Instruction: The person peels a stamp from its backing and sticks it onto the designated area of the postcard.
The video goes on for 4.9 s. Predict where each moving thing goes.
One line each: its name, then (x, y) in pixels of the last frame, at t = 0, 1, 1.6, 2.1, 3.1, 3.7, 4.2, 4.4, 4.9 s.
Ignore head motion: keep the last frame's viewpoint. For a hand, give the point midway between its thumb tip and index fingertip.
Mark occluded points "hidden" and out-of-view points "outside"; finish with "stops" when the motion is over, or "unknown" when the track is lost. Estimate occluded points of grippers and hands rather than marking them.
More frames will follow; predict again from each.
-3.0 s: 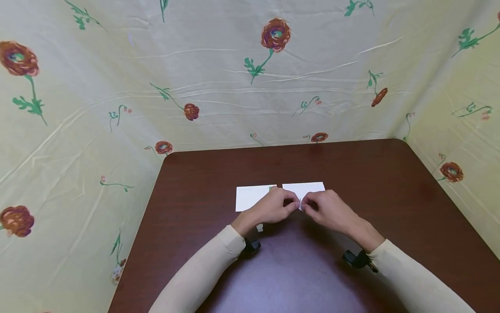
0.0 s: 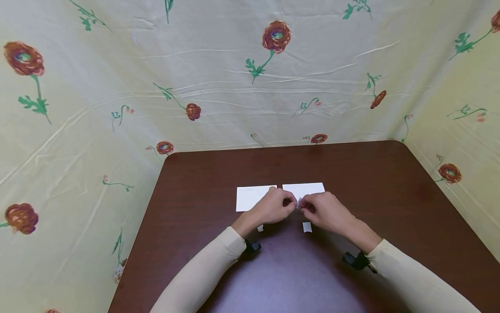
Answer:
blue stamp: (299, 203) (298, 205) (299, 202) (301, 203) (312, 184) (316, 181) stops
left hand: (289, 205) (288, 204) (285, 198) (288, 199) (297, 181) (303, 178) stops
right hand: (294, 209) (293, 206) (296, 202) (299, 200) (310, 180) (315, 177) stops

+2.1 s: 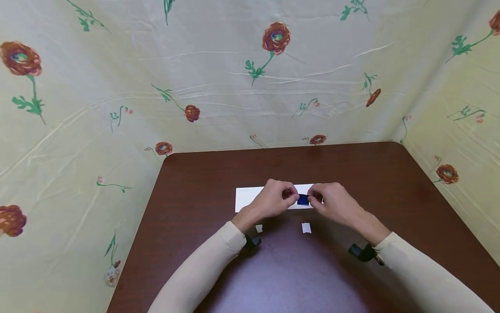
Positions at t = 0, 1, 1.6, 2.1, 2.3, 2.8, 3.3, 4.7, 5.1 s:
blue stamp: (303, 200) (314, 181) (317, 178) (316, 175) (316, 175) (317, 176) (322, 180) (312, 180) (314, 171)
left hand: (290, 197) (299, 179) (304, 176) (303, 172) (303, 173) (305, 174) (309, 179) (300, 178) (302, 171)
right hand: (302, 197) (311, 178) (316, 175) (314, 173) (314, 173) (316, 174) (319, 178) (309, 178) (311, 171)

